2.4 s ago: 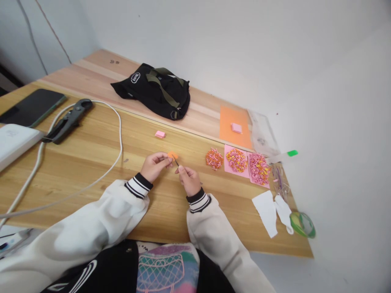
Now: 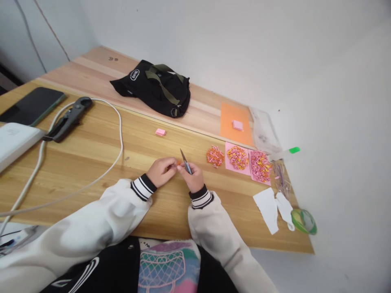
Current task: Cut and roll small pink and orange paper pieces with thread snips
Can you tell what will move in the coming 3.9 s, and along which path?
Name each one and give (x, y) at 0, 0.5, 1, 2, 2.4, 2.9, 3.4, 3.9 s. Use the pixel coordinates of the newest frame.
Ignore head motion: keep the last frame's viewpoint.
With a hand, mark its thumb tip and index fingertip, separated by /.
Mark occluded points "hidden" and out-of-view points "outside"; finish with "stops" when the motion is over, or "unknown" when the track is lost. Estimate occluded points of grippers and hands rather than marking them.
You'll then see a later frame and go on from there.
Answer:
blue-handled thread snips: (186, 163) (185, 163) (183, 163) (178, 164) (177, 163) (178, 162) (182, 160) (185, 162)
small orange paper piece: (178, 165) (179, 167) (178, 167) (173, 156) stops
left hand: (176, 169)/(174, 172) (179, 170)/(173, 173) (180, 167)/(174, 173) (175, 156)/(174, 161) (175, 157)/(174, 162) (175, 157)/(174, 162) (174, 155)/(173, 160) (175, 156)/(172, 159)

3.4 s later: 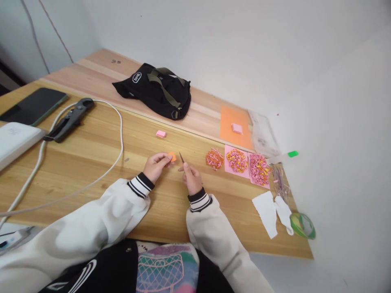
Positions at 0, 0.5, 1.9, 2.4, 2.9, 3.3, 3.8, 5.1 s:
small orange paper piece: (172, 157) (172, 159) (176, 161) (180, 166) (181, 164) (180, 165) (178, 166) (179, 167)
left hand: (174, 157)/(173, 162) (175, 158)/(172, 161) (177, 162)/(174, 160) (179, 165)/(176, 166) (180, 166)/(177, 167) (182, 171)/(179, 172) (181, 170)/(179, 167) (179, 164)/(178, 168)
right hand: (185, 163)/(180, 171) (184, 172)/(186, 162) (179, 167)/(178, 165) (184, 165)/(182, 167) (182, 166)/(180, 167) (183, 166)/(183, 167) (179, 170)/(179, 171) (181, 166)/(181, 169)

